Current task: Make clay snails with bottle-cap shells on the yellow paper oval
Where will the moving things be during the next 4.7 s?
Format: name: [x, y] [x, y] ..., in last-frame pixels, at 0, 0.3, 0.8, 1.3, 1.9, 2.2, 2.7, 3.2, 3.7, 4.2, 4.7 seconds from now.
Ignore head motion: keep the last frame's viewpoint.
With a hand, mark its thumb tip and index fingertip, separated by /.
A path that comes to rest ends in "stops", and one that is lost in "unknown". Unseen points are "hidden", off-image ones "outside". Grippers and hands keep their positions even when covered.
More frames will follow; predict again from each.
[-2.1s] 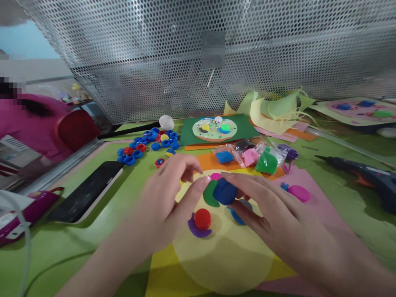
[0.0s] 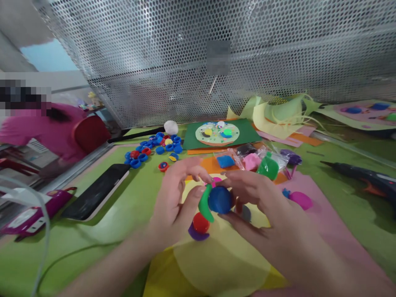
green clay snail with blue cap shell: [217, 200] [216, 201] [216, 200] [217, 200] [216, 205] [215, 210] [220, 196] [218, 195] [216, 196] [216, 190] [218, 194]
left hand: [201, 185]/[206, 162] [200, 185]/[208, 164] [200, 186]/[210, 165] [192, 181]/[202, 163] [180, 194]/[202, 171] [184, 198]/[207, 177] [182, 183]/[199, 188] [220, 199]/[209, 163] [219, 190]/[204, 162] [217, 183]/[199, 159] [222, 194]/[204, 161]
right hand: [229, 212]/[226, 182] [228, 213]/[225, 182] [229, 212]/[225, 181] [226, 210]/[225, 182] [223, 216]/[224, 194] [224, 223]/[231, 190] [233, 207]/[228, 182] [242, 200]/[221, 178] [235, 202]/[222, 175] [228, 205]/[233, 209] [228, 200]/[226, 191]

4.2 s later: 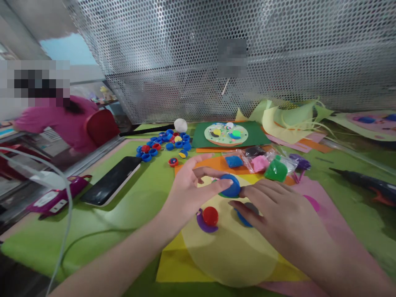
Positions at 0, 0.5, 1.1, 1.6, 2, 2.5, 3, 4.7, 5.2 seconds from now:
green clay snail with blue cap shell: [229, 186] [231, 188] [250, 180] [249, 178] [246, 178] [244, 177] [240, 182] [244, 175] [253, 175]
left hand: [231, 178]/[212, 156] [236, 189]/[218, 158] [242, 201]/[233, 175] [236, 190]/[233, 170] [232, 187]/[235, 176] [230, 186]/[234, 192] [221, 178]/[212, 196] [204, 191]/[209, 206] unknown
right hand: [240, 199]/[243, 205] [240, 195]/[238, 187] [250, 191]/[252, 176] [251, 189]/[251, 176] [248, 188]/[247, 177] [246, 185]/[246, 177] [243, 189]/[243, 182] [249, 174]/[249, 172] [264, 180]/[260, 175]

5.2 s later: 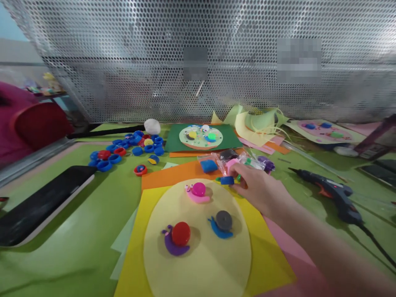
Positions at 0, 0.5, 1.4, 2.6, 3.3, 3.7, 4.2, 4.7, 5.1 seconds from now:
green clay snail with blue cap shell: [227, 181] [224, 192] stops
thin green clay strip: hidden hidden [217, 217] [201, 193] hidden hidden hidden hidden hidden
right hand: [237, 186]/[233, 181] [228, 184]/[229, 185] [225, 216]/[217, 215] [232, 176]/[227, 174] [246, 199]/[242, 204] [244, 202]/[249, 205] [246, 192]/[243, 197] [237, 190]/[236, 198] [210, 228]/[208, 207]

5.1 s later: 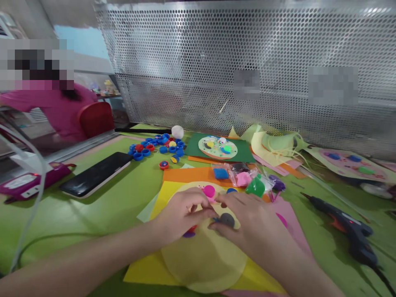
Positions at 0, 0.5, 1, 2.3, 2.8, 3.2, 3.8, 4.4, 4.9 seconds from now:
green clay snail with blue cap shell: [231, 191] [231, 191] [231, 191] [231, 191] [231, 191] [231, 197] [232, 196] [223, 194] [227, 190]
thin green clay strip: hidden hidden hidden [199, 197] [195, 195] [197, 200] [201, 208] [204, 194] [206, 198]
left hand: [214, 210]/[210, 220] [227, 244]/[235, 236] [229, 245]/[231, 233] [202, 195]/[197, 196] [209, 202]/[209, 198] [208, 212]/[211, 195] [209, 215]/[211, 208] [204, 197]/[210, 194] [206, 199]/[213, 198]
right hand: [215, 221]/[216, 204] [227, 224]/[221, 218] [229, 218]/[220, 211] [237, 191]/[240, 194] [238, 192]/[239, 194] [237, 192]/[237, 189] [231, 195]/[229, 191] [228, 197]/[225, 183] [233, 196]/[231, 182]

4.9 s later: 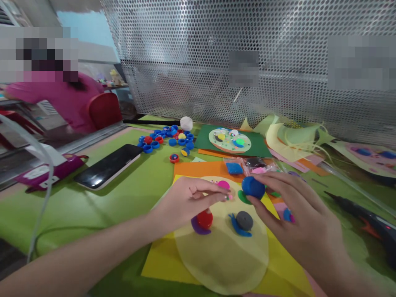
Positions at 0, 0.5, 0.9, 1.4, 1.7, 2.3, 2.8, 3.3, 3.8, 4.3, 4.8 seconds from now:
thin green clay strip: [225, 196] [217, 193] hidden hidden hidden hidden hidden hidden hidden hidden hidden
left hand: [225, 197]/[232, 196] [226, 200]/[229, 193] [225, 208]/[213, 205] [228, 207]/[232, 208] [228, 214]/[219, 214] [240, 236]/[247, 236] [245, 244]/[248, 223] [260, 262]/[248, 232] [264, 273]/[247, 235] [267, 283]/[247, 240] [258, 270]/[249, 236]
right hand: [257, 195]/[256, 180] [252, 187]/[251, 178] [252, 189]/[252, 184] [240, 202]/[235, 191] [237, 207]/[229, 194] [235, 218]/[227, 203] [246, 210]/[237, 196] [241, 218]/[231, 201] [240, 217]/[231, 200] [238, 221]/[227, 202] [245, 218]/[235, 199]

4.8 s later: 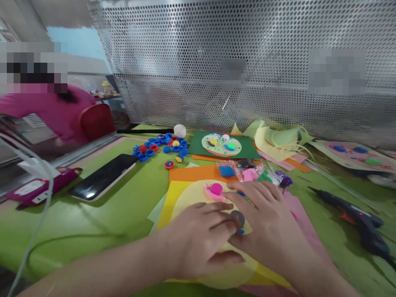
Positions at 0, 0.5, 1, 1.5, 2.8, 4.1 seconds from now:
green clay snail with blue cap shell: [241, 194] [242, 193] [243, 192] [244, 187] [237, 206] [235, 205]
thin green clay strip: hidden [229, 225] [219, 205] [211, 187] [219, 194] [219, 196]
left hand: [247, 259]/[239, 231] [226, 228]/[227, 227] [216, 188]/[207, 196] [213, 183]/[212, 194] [221, 193]/[224, 205] [227, 209]/[225, 207]
right hand: [235, 215]/[226, 198] [232, 208]/[227, 195] [246, 187]/[246, 185] [246, 186]/[243, 181] [236, 213]/[243, 199] [235, 210]/[243, 200]

